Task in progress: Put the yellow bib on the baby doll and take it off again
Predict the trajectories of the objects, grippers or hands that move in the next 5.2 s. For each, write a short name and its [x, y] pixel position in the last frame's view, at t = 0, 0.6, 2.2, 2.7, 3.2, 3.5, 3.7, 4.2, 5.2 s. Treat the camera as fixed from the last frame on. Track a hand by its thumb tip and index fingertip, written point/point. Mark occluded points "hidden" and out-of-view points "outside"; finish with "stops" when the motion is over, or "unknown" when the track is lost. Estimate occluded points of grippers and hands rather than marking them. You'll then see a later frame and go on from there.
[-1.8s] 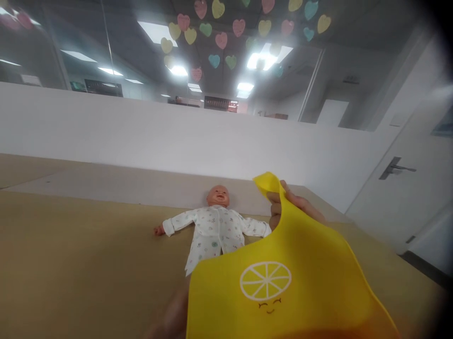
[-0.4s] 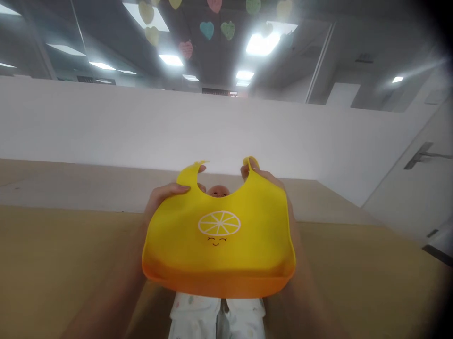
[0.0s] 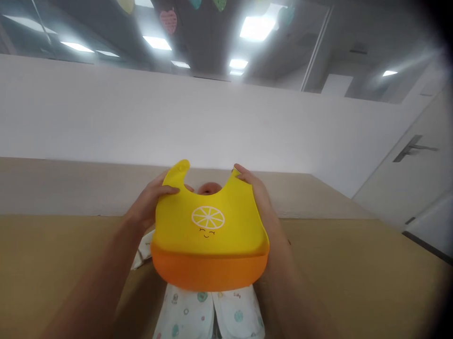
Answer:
yellow bib with orange pocket: [208, 235] [208, 237] [210, 241] [208, 243] [210, 244] [209, 244] [209, 244] [209, 247] [212, 257]
left hand: [183, 189]/[186, 178] [188, 207]/[188, 207] [195, 208]/[197, 208] [188, 199]/[196, 198] [187, 198]/[199, 195] [187, 197]/[203, 195] [185, 196]/[201, 195] [183, 196]/[201, 195] [199, 213]/[204, 198]
right hand: [238, 174]/[233, 167] [229, 197]/[229, 196] [225, 204]/[222, 202] [230, 197]/[231, 185] [227, 202]/[224, 199] [224, 206]/[221, 206] [222, 204]/[219, 206] [230, 205]/[222, 201] [234, 199]/[232, 199]

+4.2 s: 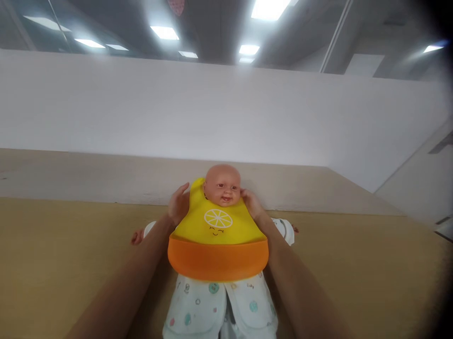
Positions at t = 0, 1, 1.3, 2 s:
yellow bib with orange pocket: [217, 235] [220, 245] [222, 248] [222, 249]
left hand: [191, 184]/[209, 185] [207, 202]/[212, 187] [210, 201]/[214, 194] [207, 199]/[213, 185]
right hand: [239, 195]/[231, 191] [243, 190]/[240, 189] [243, 188]/[243, 192] [243, 181]/[233, 180]

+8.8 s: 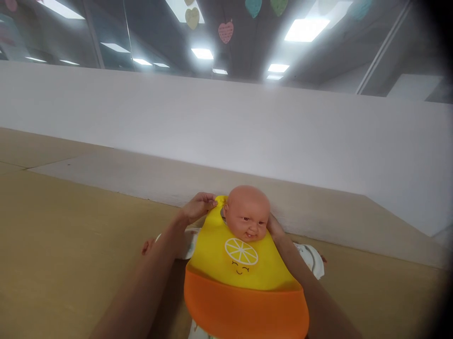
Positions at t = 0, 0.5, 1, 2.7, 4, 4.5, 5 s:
yellow bib with orange pocket: [242, 275] [242, 274] [238, 270] [225, 261] [230, 264] [233, 261] [233, 261]
baby doll in white pajamas: [241, 289] [241, 289] [239, 287] [228, 296] [228, 296] [228, 296] [228, 288]
left hand: [221, 204]/[220, 207] [224, 204]/[220, 207] [226, 204]/[225, 204] [204, 220]/[203, 225] [169, 255]/[182, 246] [177, 263]/[182, 266] unknown

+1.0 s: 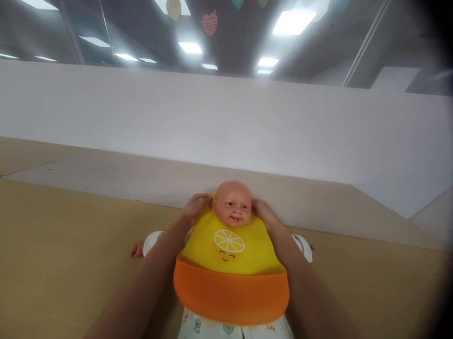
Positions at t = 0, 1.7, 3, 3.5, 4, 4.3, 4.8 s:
yellow bib with orange pocket: [229, 264] [215, 256] [220, 259] [222, 256] [222, 256] [222, 256] [225, 250]
baby doll in white pajamas: [231, 281] [219, 290] [219, 290] [219, 290] [220, 282] [224, 278] [222, 281]
left hand: [216, 201]/[216, 201] [194, 218]/[194, 223] [158, 255]/[172, 246] [167, 262]/[174, 265] unknown

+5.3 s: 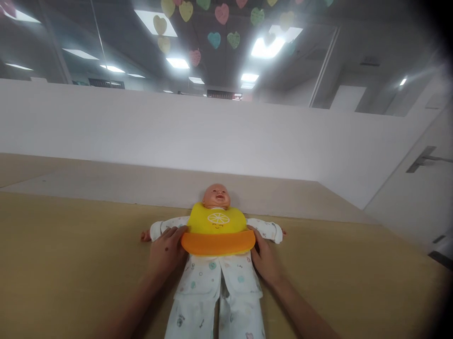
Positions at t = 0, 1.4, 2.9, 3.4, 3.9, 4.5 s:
left hand: [180, 239]/[186, 229] [156, 226]/[152, 219] unknown
right hand: [251, 242]/[247, 226] [282, 228]/[283, 230] unknown

